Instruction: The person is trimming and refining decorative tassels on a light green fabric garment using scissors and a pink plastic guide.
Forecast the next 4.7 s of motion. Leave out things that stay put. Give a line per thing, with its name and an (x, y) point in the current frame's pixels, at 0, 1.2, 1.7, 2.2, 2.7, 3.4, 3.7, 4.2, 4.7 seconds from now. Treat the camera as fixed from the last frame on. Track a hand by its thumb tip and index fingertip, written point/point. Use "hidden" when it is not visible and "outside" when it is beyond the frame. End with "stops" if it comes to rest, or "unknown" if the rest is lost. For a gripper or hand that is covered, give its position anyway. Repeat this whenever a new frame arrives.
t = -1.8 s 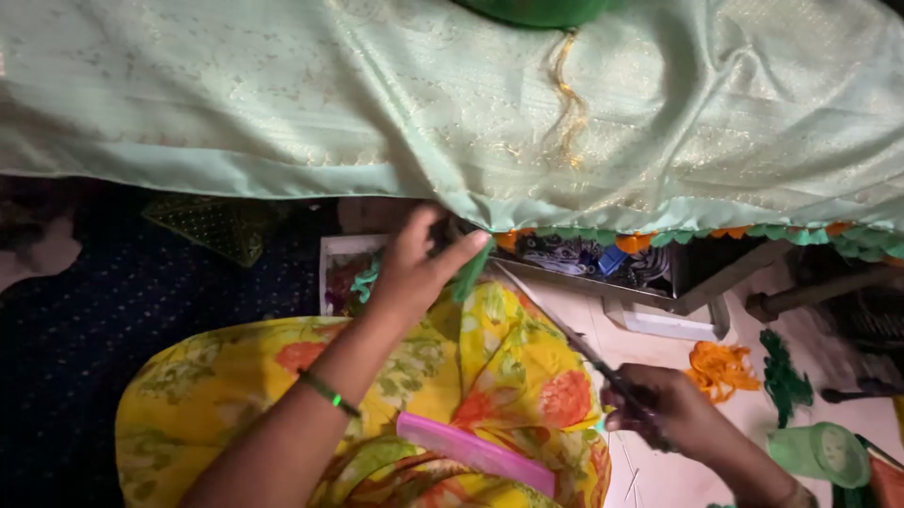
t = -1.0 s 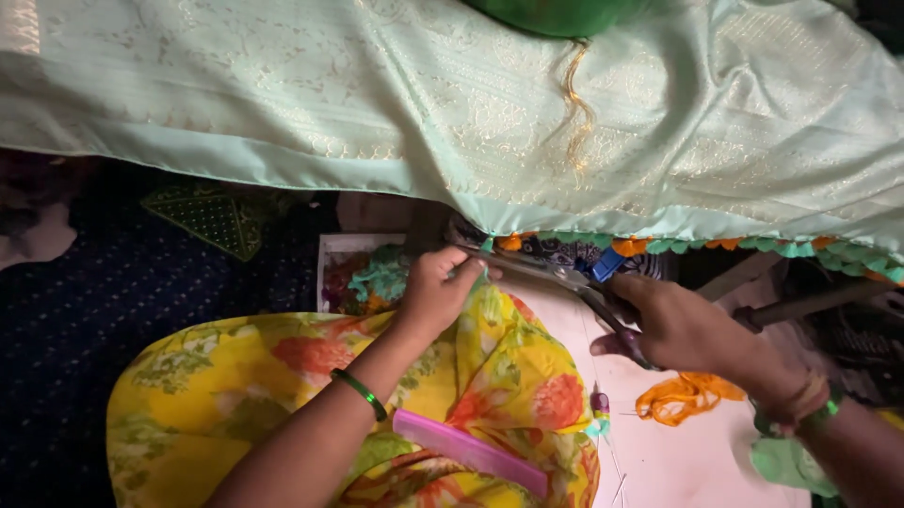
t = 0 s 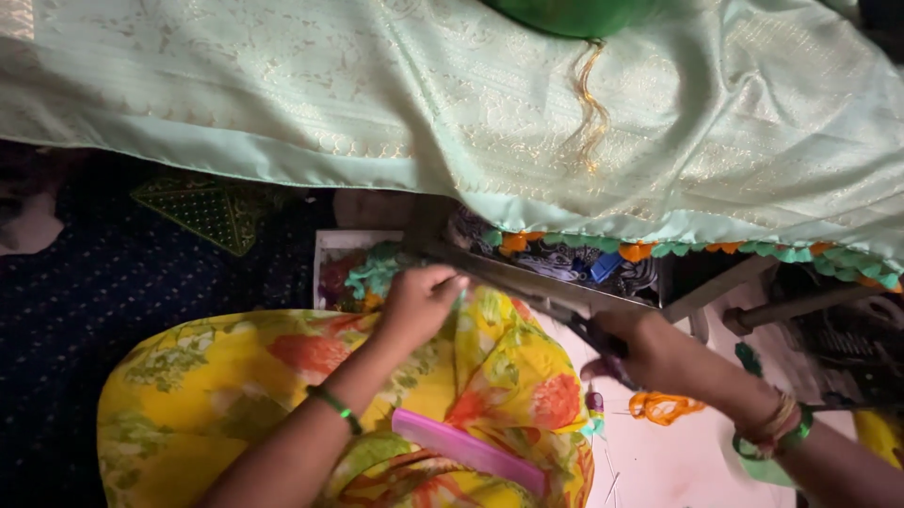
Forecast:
black-handled scissors: (557, 312) (503, 408) stops
pink plastic comb: (469, 450) (469, 450) (469, 450) (469, 450) (469, 450) (469, 450) (447, 400) (483, 379) (555, 352)
mint green thread bundle with needle: (460, 294) (378, 339) (401, 343) (428, 348) (471, 331) (427, 350) (409, 358) (320, 275) (312, 309)
left hand: (463, 282)/(467, 293) (333, 348)/(349, 346) (329, 300)/(321, 312) (416, 353)/(432, 322) (467, 388)/(464, 318) (448, 379)/(457, 360) (385, 340)/(395, 326) (301, 304)/(305, 291) (282, 297)/(282, 283)
right hand: (582, 375)/(602, 346) (427, 332)/(412, 322) (559, 260)/(560, 254) (455, 343)/(454, 341) (460, 356)/(456, 346) (460, 370)/(460, 358) (470, 404)/(469, 379) (518, 411)/(516, 387) (604, 372)/(585, 359)

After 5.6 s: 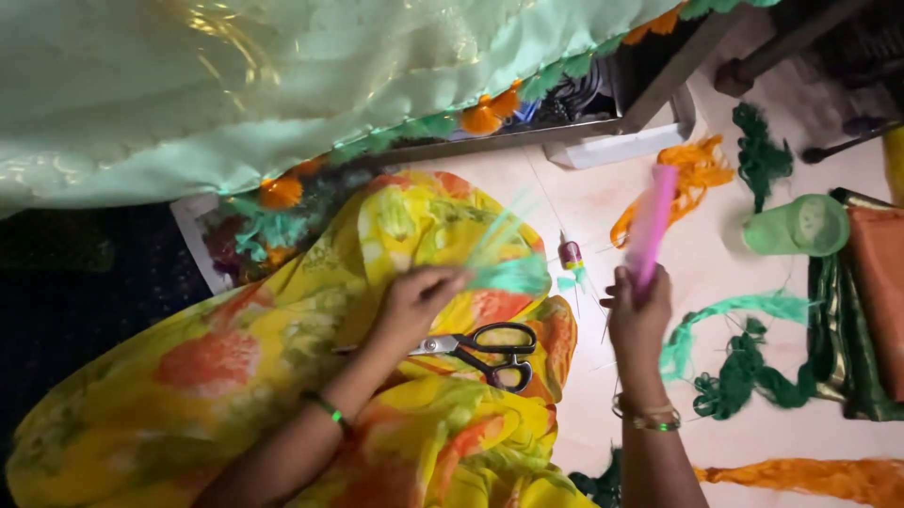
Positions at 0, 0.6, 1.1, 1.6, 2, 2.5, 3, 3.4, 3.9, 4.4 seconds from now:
pink plastic comb: (650, 233) (517, 261) (493, 260) (506, 245) (484, 269) (622, 221) (392, 332) (572, 243) (488, 244) (497, 229)
mint green thread bundle with needle: (506, 268) (470, 292) (443, 291) (441, 291) (431, 300) (341, 308) (392, 273) (483, 264) (476, 273) (469, 277)
left hand: (459, 283)/(463, 275) (418, 326)/(424, 328) (392, 333)/(400, 332) (384, 345)/(387, 343) (375, 346)/(382, 346) (263, 330)/(271, 316) (369, 344)/(381, 321) (413, 269)/(423, 270) (431, 299)/(443, 304) (428, 317)/(435, 322)
right hand: (617, 272)/(626, 267) (544, 306)/(554, 285) (524, 305)/(532, 290) (536, 281)/(540, 254) (520, 309)/(520, 289) (600, 261)/(598, 252) (415, 366)/(401, 351) (581, 265)/(566, 264) (521, 289)/(516, 264) (518, 270)/(521, 263)

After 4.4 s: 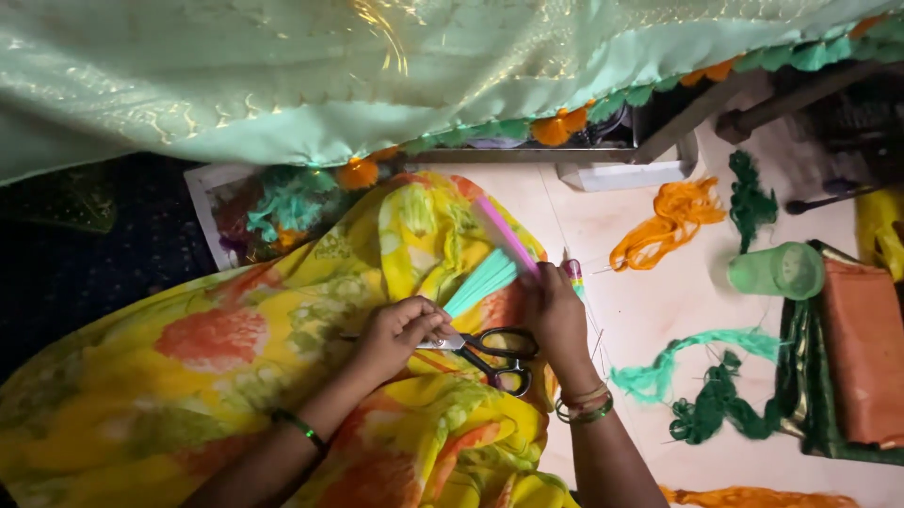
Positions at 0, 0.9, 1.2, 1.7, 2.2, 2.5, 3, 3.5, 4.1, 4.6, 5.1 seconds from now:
pink plastic comb: (511, 240) (502, 254) (476, 270) (504, 250) (475, 265) (507, 247) (487, 252) (477, 260) (464, 275) (534, 249) (441, 314)
mint green thread bundle with needle: (480, 282) (462, 293) (454, 297) (457, 293) (449, 296) (454, 292) (453, 293) (451, 293) (449, 298) (407, 297) (328, 243)
left hand: (437, 318)/(443, 323) (409, 328)/(419, 333) (401, 331)/(408, 337) (400, 331)/(408, 336) (400, 333)/(409, 337) (397, 333)/(405, 336) (398, 331)/(406, 336) (396, 331)/(405, 335) (400, 331)/(408, 336) (330, 287)/(344, 287) (376, 328)/(382, 315)
right hand: (529, 281)/(532, 274) (529, 304)/(532, 279) (522, 309)/(515, 286) (528, 293)/(529, 281) (518, 306)/(514, 281) (529, 290)/(527, 269) (525, 299)/(522, 276) (511, 312)/(513, 277) (513, 317)/(503, 288) (553, 296)/(558, 273) (413, 328)/(396, 307)

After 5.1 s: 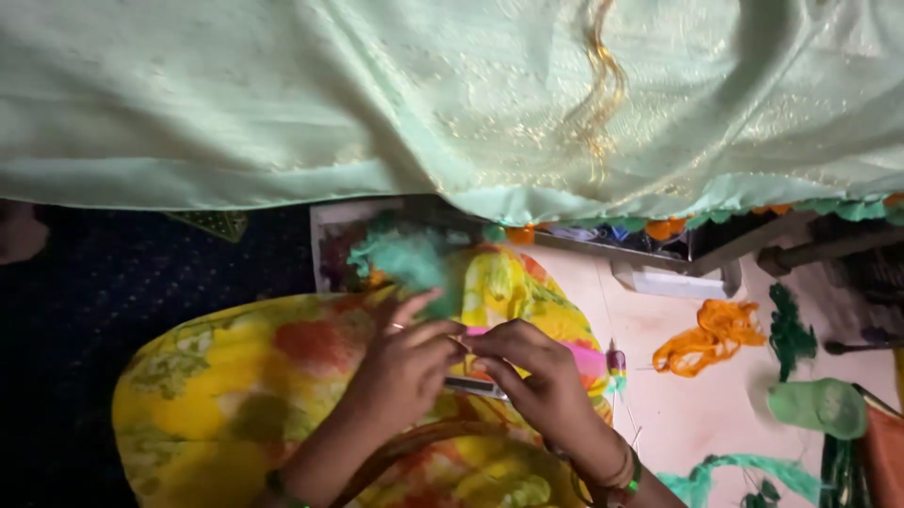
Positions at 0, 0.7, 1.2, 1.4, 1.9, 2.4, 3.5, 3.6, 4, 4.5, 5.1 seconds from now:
mint green thread bundle with needle: (424, 275) (604, 321) (558, 328) (539, 331) (493, 339) (497, 305) (574, 178) (585, 174) (591, 283) (483, 274) (476, 300)
left hand: (448, 358)/(456, 348) (479, 294)/(470, 252) (489, 280)/(489, 267) (489, 283)/(493, 278) (487, 251)/(493, 286) (511, 264)/(525, 278) (484, 227)/(504, 227) (480, 225)/(492, 225) (483, 276)/(490, 255) (478, 267)/(494, 277) (489, 252)/(491, 254)
right hand: (482, 365)/(473, 342) (706, 286)/(690, 284) (521, 308)/(508, 299) (521, 297)/(508, 293) (489, 287)/(480, 289) (543, 265)/(549, 256) (794, 57)/(832, 58) (818, 69)/(835, 67) outside/(832, 332) (534, 337)/(497, 319) (497, 279)/(485, 277)

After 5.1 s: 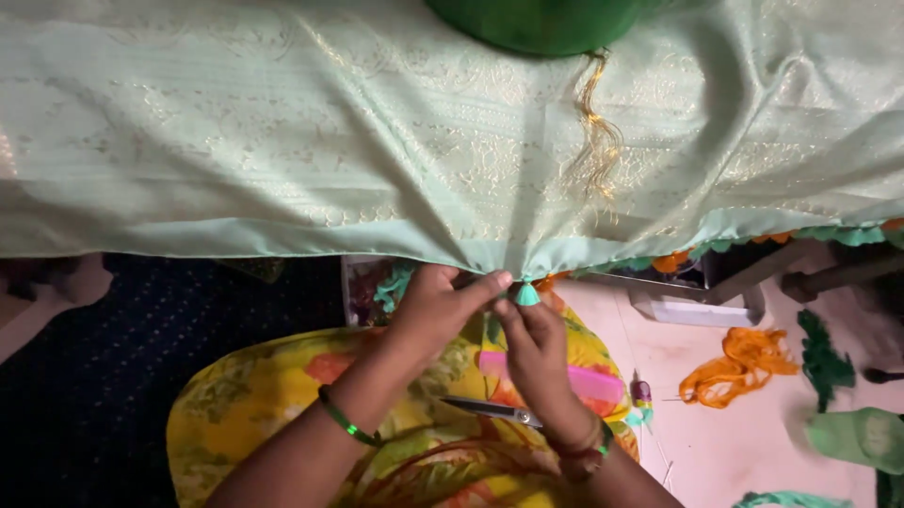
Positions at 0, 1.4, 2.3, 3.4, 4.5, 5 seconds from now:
pink plastic comb: (558, 378) (582, 340) (514, 406) (490, 410) stops
mint green thread bundle with needle: (493, 325) (483, 296) (497, 308) (507, 340) hidden (486, 317)
right hand: (513, 304)/(501, 302) (555, 353)/(546, 333) (496, 435)/(493, 414) (636, 276)/(632, 275) (646, 207)/(631, 205) (590, 327)/(571, 298)

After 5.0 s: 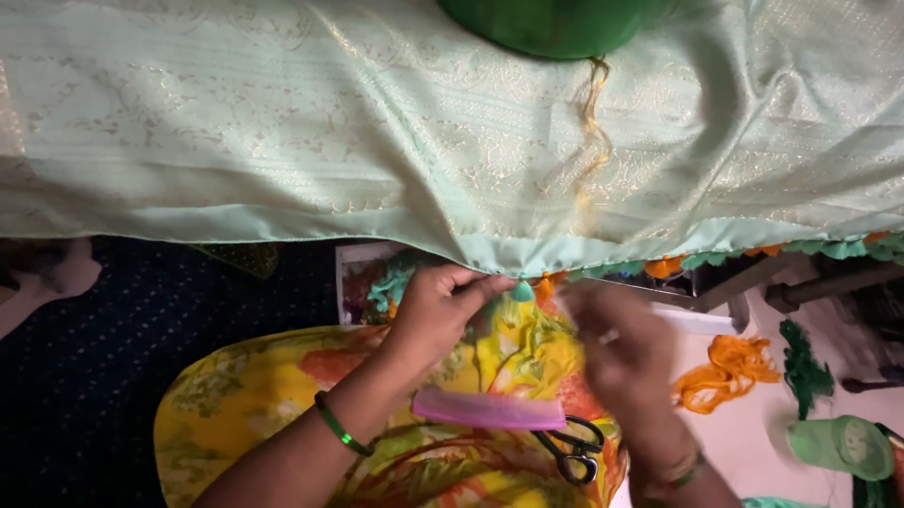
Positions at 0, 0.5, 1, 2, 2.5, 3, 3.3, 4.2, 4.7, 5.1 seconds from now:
mint green thread bundle with needle: (483, 316) (481, 319) (483, 318) (487, 316) (501, 301) (477, 313) hidden hidden hidden hidden
left hand: (503, 284)/(510, 288) (485, 270)/(498, 278) (496, 278)/(504, 293) (498, 274)/(512, 285) (501, 274)/(513, 281) (512, 296)/(514, 288) (494, 275)/(498, 260) (492, 287)/(495, 284) (484, 282)/(486, 278) (487, 289)/(489, 283)
right hand: (586, 326)/(569, 297) (784, 355)/(776, 346) (496, 342)/(482, 311) (515, 332)/(520, 307) (496, 338)/(514, 306) (532, 262)/(522, 251) (484, 270)/(459, 256) (540, 292)/(532, 281) (466, 268)/(430, 237) (496, 256)/(497, 241)

